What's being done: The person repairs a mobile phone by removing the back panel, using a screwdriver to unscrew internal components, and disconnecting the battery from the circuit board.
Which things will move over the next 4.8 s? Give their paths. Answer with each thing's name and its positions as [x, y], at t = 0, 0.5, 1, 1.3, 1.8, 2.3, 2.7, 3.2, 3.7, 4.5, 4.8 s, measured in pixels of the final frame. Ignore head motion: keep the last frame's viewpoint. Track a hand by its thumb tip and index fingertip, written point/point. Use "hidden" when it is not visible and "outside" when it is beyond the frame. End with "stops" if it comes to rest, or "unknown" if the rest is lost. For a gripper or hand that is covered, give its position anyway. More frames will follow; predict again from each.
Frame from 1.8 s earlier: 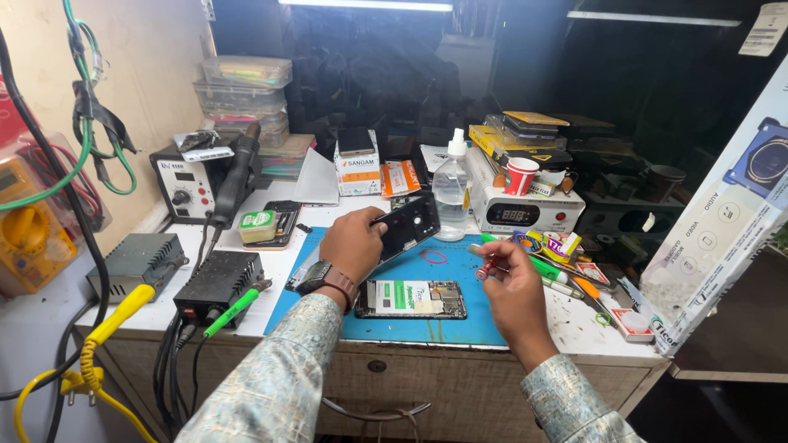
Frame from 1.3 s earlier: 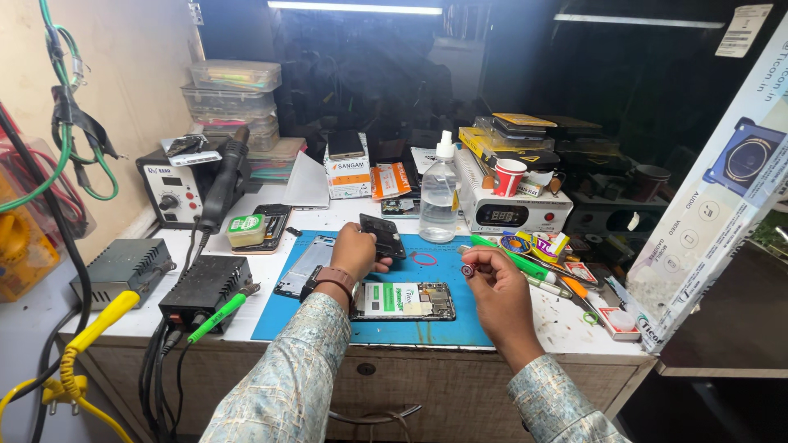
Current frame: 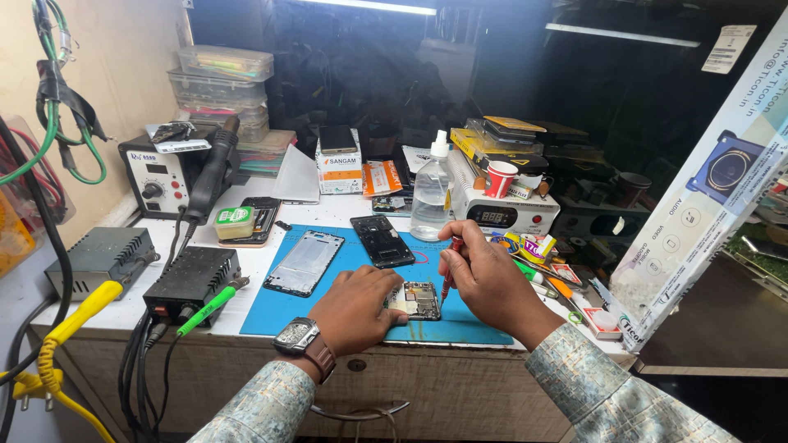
red precision screwdriver: [451, 265] [448, 263] [445, 293] [445, 289] [446, 270] [442, 286] [445, 273] [447, 286] [446, 282] [486, 252] [490, 272]
left hand: [407, 319]/[400, 286] [406, 320]/[400, 288] [405, 319]/[399, 288] [404, 319]/[400, 289] [406, 320]/[399, 289] [406, 319]/[400, 289] [406, 318]/[401, 287] [404, 317]/[401, 286] [408, 321]/[405, 287] [430, 319]/[432, 314] [436, 317]/[434, 308]
right hand: [444, 254]/[441, 241] [441, 258]/[440, 250] [439, 277]/[462, 290] [430, 271]/[445, 271] [443, 293]/[448, 279] [436, 291]/[446, 282] [454, 278]/[433, 275] [439, 278]/[465, 277] [443, 291]/[447, 274] [475, 253]/[484, 248] [482, 264]/[488, 264]

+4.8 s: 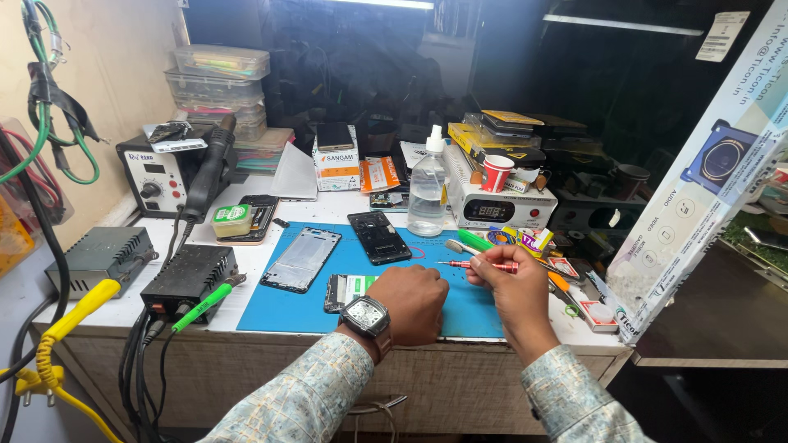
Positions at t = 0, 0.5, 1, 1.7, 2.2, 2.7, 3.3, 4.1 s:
red precision screwdriver: [485, 266] [490, 266] [485, 267] [439, 229] [436, 229] [440, 231] [429, 250] [433, 250]
left hand: [431, 311]/[429, 303] [369, 244]/[363, 248] [374, 243]/[374, 246] [420, 305]/[408, 281] [420, 305]/[408, 277] [420, 305]/[408, 276] [418, 304]/[405, 284] [415, 269]/[428, 265]
right hand: [477, 258]/[483, 258] [484, 257]/[491, 254] [480, 260]/[486, 256] [432, 224]/[430, 210] [429, 224]/[428, 210] [430, 239]/[438, 234] [414, 238]/[439, 241] [427, 244]/[438, 243]

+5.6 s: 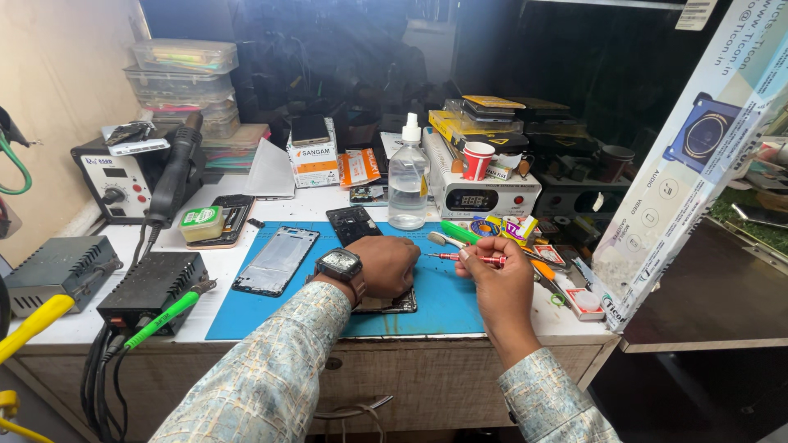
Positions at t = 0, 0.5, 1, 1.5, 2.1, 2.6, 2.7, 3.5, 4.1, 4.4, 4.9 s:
red precision screwdriver: [478, 258] [484, 256] [475, 259] [474, 258] [469, 259] [464, 259] [460, 259] [405, 278] [358, 295] stops
left hand: [406, 274]/[404, 268] [407, 266]/[404, 265] [400, 273]/[404, 275] [405, 271]/[404, 271] [364, 233]/[359, 235] [356, 226]/[358, 225] [365, 242]/[365, 239] [382, 308]/[375, 283] stops
right hand: [466, 251]/[476, 243] [466, 251]/[476, 244] [465, 252]/[477, 244] [466, 251]/[476, 243] [466, 252]/[477, 244] [465, 253]/[475, 243] [461, 252]/[467, 245] [410, 324]/[409, 259] [411, 319]/[403, 257] [410, 316]/[405, 259] [414, 313]/[402, 261]

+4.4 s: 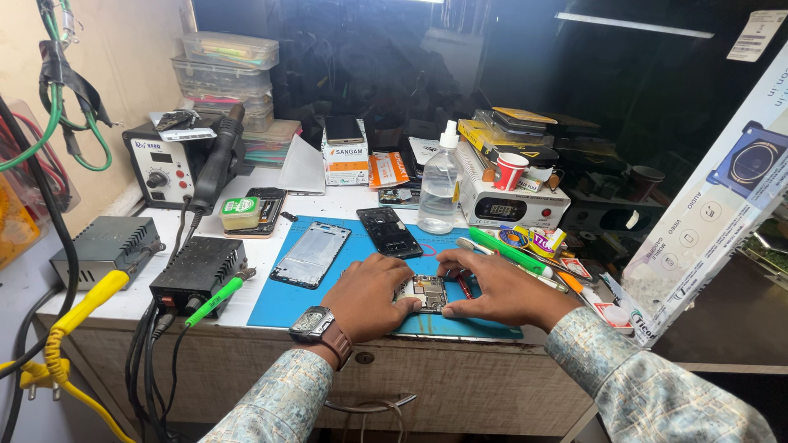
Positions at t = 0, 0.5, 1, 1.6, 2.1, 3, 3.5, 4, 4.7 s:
red precision screwdriver: [464, 285] [464, 285] [464, 285] [464, 285] [464, 285] [463, 280] [464, 241] [450, 248] [446, 263]
right hand: [444, 316]/[439, 260] [448, 313]/[437, 261] [450, 312]/[438, 271] [450, 311]/[441, 277] [450, 313]/[444, 277] [474, 293]/[468, 278] [460, 219]/[457, 216] [442, 231]/[440, 231] [425, 244]/[450, 248]

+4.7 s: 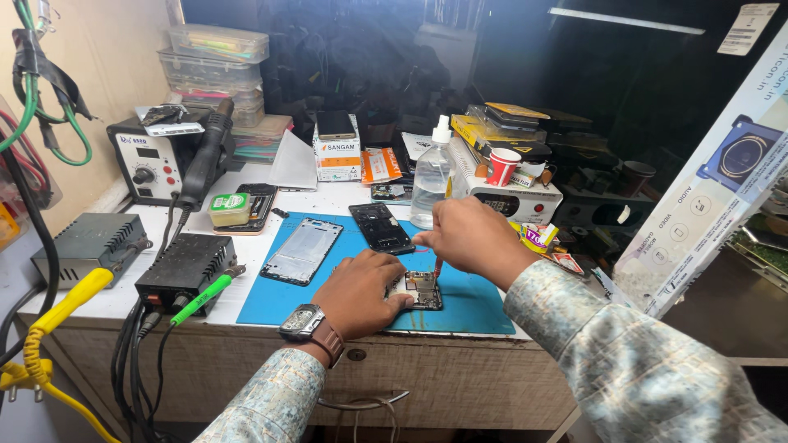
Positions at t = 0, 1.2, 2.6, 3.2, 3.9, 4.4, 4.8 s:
red precision screwdriver: [438, 261] [452, 247] [468, 266] stops
left hand: [411, 302]/[402, 276] [411, 301]/[399, 274] [454, 303]/[446, 278] [448, 269]/[445, 270] [336, 243]/[344, 251] stops
right hand: [417, 241]/[443, 245] [437, 255]/[447, 246] [463, 281]/[463, 268] [464, 278]/[462, 270] [456, 303]/[457, 298] [453, 298]/[459, 294] [465, 296]/[458, 293]

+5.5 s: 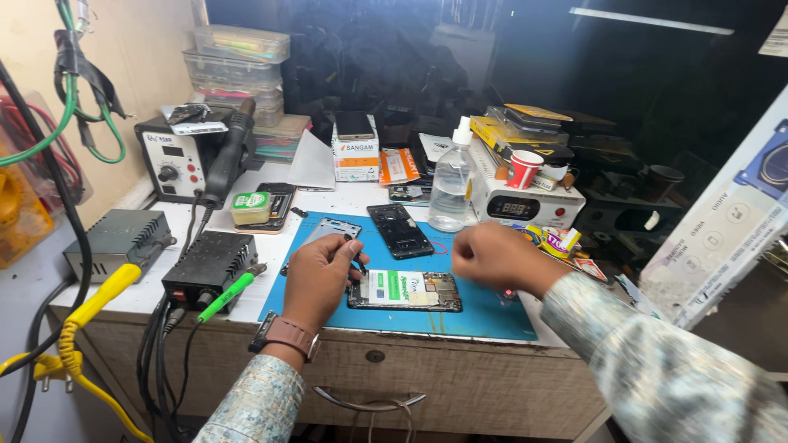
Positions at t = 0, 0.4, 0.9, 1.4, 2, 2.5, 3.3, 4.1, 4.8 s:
opened phone with green-white battery: [404, 289] [404, 289] [404, 289] [419, 288] [415, 287] [416, 271] [426, 247] stops
small black phone part: [358, 263] [355, 264] [433, 248] [465, 255] hidden hidden hidden hidden hidden
left hand: [357, 243]/[365, 253] [354, 243]/[363, 255] [437, 258]/[443, 253] [413, 299]/[402, 276] [417, 304]/[410, 259] [419, 277]/[420, 254] [411, 255]/[398, 217] [411, 257]/[405, 223] [410, 257]/[405, 223]
right hand: [462, 268]/[469, 270] [416, 233]/[419, 233] [444, 270]/[434, 259] [465, 264]/[477, 264] [453, 272]/[458, 260] [453, 259]/[458, 236] [437, 257]/[450, 222] [447, 223]/[451, 217] [450, 226]/[451, 216]

